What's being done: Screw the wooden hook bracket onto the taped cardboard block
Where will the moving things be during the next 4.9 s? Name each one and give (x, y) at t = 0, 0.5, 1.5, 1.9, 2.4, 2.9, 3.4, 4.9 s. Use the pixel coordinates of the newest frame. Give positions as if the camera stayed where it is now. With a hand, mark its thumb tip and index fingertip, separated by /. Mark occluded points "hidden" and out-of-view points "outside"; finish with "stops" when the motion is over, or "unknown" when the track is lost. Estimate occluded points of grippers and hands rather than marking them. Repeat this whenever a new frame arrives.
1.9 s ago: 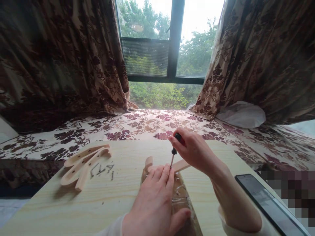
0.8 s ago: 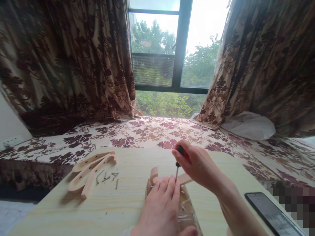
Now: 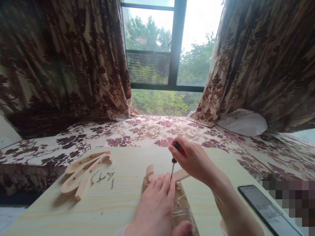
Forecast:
left hand: (192, 222)/(175, 179) (192, 225)/(176, 182) (187, 225)/(177, 180) (188, 226)/(176, 180) (187, 222)/(176, 181) (194, 222)/(176, 181) (193, 224)/(176, 181) (191, 226)/(176, 182)

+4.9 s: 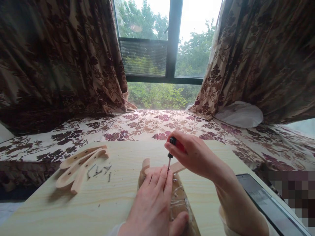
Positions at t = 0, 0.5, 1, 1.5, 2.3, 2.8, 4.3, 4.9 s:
left hand: (186, 214)/(172, 173) (183, 215)/(174, 183) (186, 216)/(176, 183) stops
right hand: (167, 144)/(170, 147) (169, 143)/(173, 148) (168, 141)/(174, 146) (169, 141)/(178, 147) (168, 141)/(178, 148) (168, 141)/(173, 145) stops

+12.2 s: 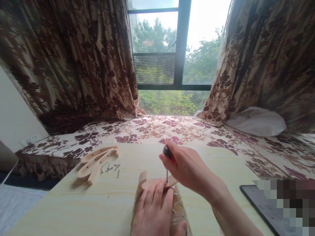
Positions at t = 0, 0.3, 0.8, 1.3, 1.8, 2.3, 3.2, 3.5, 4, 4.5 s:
left hand: (177, 223)/(172, 191) (180, 224)/(171, 191) (178, 224)/(173, 191) (178, 223)/(172, 191) (178, 223)/(172, 192) (178, 221)/(173, 190) (182, 224)/(172, 192) (183, 223)/(171, 191) (164, 201)/(170, 192) unknown
right hand: (163, 155)/(167, 158) (165, 157)/(165, 157) (161, 158)/(168, 165) (164, 153)/(169, 157) (164, 152)/(171, 157) (158, 154)/(165, 161) (163, 154)/(168, 158) (165, 155)/(170, 159) stops

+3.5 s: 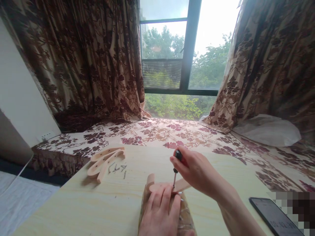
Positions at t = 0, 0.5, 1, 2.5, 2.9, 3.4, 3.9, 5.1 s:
left hand: (190, 229)/(178, 196) (171, 205)/(177, 196) unknown

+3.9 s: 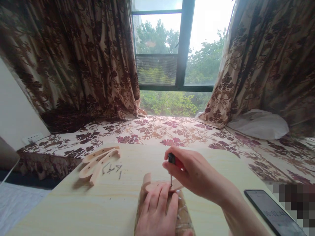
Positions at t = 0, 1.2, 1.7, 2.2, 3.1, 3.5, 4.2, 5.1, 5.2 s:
black and red screwdriver: (171, 167) (172, 167) (173, 167) (172, 165) (173, 163) (172, 166) (175, 163) stops
right hand: (167, 162)/(171, 166) (168, 160)/(170, 162) (170, 161)/(172, 163) (168, 160)/(175, 165) (167, 157)/(176, 163) (168, 162)/(175, 166) (170, 159)/(175, 161) (171, 155)/(179, 161) (170, 156)/(177, 161)

